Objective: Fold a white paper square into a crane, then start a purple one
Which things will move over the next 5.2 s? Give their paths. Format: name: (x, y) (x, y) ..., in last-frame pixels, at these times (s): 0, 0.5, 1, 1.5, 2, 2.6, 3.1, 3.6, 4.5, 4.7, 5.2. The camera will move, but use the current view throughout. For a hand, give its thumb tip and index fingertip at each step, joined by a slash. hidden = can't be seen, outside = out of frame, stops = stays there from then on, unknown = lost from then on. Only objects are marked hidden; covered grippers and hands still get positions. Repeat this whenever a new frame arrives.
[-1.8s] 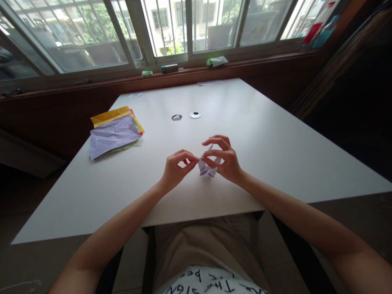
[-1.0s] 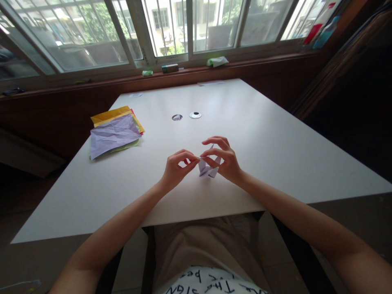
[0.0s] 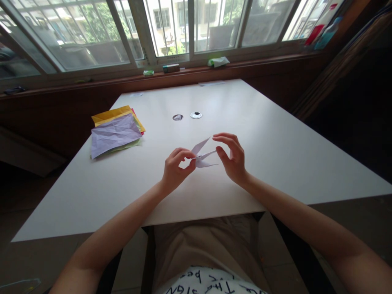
white paper crane: (200, 158) (190, 150) (197, 150) (200, 157) (197, 152) (197, 150) (195, 152) (195, 161) (197, 154) stops
left hand: (194, 160)/(196, 159) (193, 163)/(199, 162) (192, 157)/(192, 156) (195, 156)/(193, 157) (192, 152)/(191, 151) (187, 148)/(189, 145) (188, 151)/(190, 148) (191, 154)/(192, 151) (189, 153)/(191, 154) (192, 156)/(193, 155) (193, 158)/(193, 157)
right hand: (218, 147)/(213, 141) (222, 147)/(217, 140) (222, 145)/(216, 141) (207, 153)/(207, 154) (205, 153)/(205, 155) (208, 150)/(209, 152) (212, 154)/(207, 150) (207, 154)/(205, 155) stops

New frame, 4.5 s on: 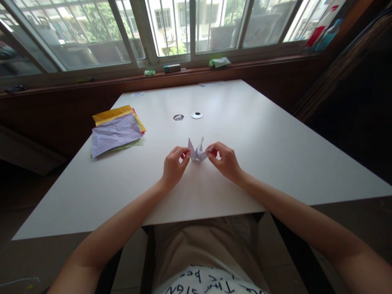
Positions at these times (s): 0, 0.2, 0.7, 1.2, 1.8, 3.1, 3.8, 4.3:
right hand: (210, 153)/(208, 153) (208, 155)/(206, 155) (207, 152)/(206, 153) (203, 157)/(202, 158) (200, 155)/(200, 157) (201, 156)/(201, 160) stops

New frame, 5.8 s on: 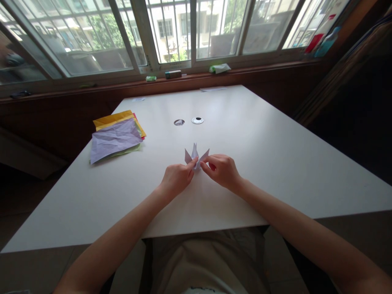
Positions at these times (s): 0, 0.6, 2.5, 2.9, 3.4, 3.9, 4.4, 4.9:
white paper crane: (196, 159) (195, 158) (285, 115) (292, 113) stops
purple paper square: (115, 140) (115, 140) (115, 140) (115, 140) (115, 140) (113, 140) (110, 135) (189, 150)
left hand: (190, 170)/(196, 158) (191, 171)/(194, 157) (188, 165)/(195, 164) (179, 155)/(184, 150) (144, 146)/(137, 135) (130, 149)/(126, 140) (118, 142)/(118, 133) (188, 171)/(194, 165)
right hand: (202, 163)/(206, 168) (202, 164)/(203, 164) (295, 111)/(304, 111) (277, 109)/(277, 107) (233, 128)/(233, 126) (224, 139)/(223, 140) (223, 140)/(221, 142) (228, 137)/(225, 135)

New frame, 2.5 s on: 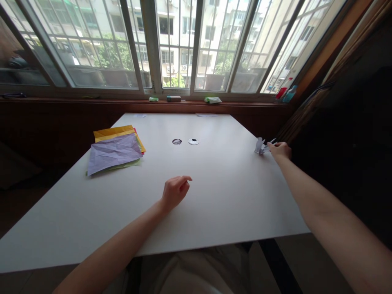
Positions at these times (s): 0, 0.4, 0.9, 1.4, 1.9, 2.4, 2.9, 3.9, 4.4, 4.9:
purple paper square: (115, 153) (115, 153) (115, 153) (114, 152) (114, 148) (187, 169) (188, 181) (187, 173) (192, 170) (191, 168)
left hand: (184, 182)/(191, 182) (177, 173)/(182, 168) (143, 161)/(137, 150) (128, 163)/(125, 153) (120, 155)/(121, 147) (184, 188)/(189, 182) (192, 179)/(194, 176) (172, 166)/(167, 162) (179, 171)/(176, 165) (175, 169)/(175, 165)
right hand: (270, 144)/(276, 145) (256, 141)/(257, 140) (223, 152)/(224, 150) (216, 161)/(214, 161) (215, 162)/(213, 163) (219, 160)/(216, 157) (199, 177)/(192, 171) (195, 177)/(194, 166) (201, 167)/(206, 155) (206, 166)/(204, 164)

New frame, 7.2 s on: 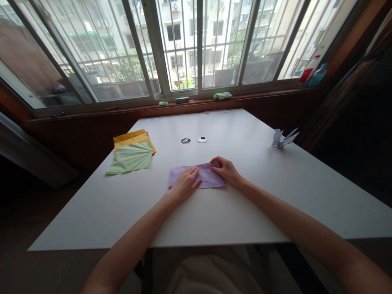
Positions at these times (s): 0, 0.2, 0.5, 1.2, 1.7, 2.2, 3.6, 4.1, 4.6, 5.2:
left hand: (201, 178)/(202, 169) (200, 180)/(200, 170) (200, 180)/(199, 170) (200, 179)/(198, 168) (197, 177)/(195, 166) (189, 171)/(185, 162) (202, 183)/(202, 171) (201, 183)/(202, 171) (199, 181)/(203, 174) (195, 177)/(199, 172)
right hand: (212, 168)/(211, 164) (213, 168)/(210, 163) (207, 173)/(201, 165) (203, 180)/(197, 170) (203, 180)/(197, 170) (203, 180)/(197, 170) (204, 175)/(204, 163) (213, 165)/(215, 156) (213, 165)/(219, 152) (210, 177)/(202, 176)

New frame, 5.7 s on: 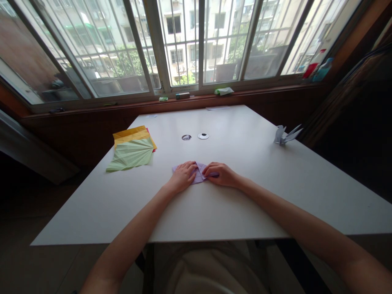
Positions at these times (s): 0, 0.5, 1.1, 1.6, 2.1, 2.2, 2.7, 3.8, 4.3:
purple paper square: (198, 173) (198, 173) (199, 173) (198, 173) (199, 173) (199, 173) (198, 174) (199, 186) (199, 186)
right hand: (208, 177)/(204, 179) (207, 178)/(205, 180) (207, 178)/(205, 179) (207, 178)/(204, 178) (207, 176)/(203, 174) (207, 177)/(203, 174) (206, 180)/(203, 174) (208, 170)/(201, 171) (207, 170)/(201, 169)

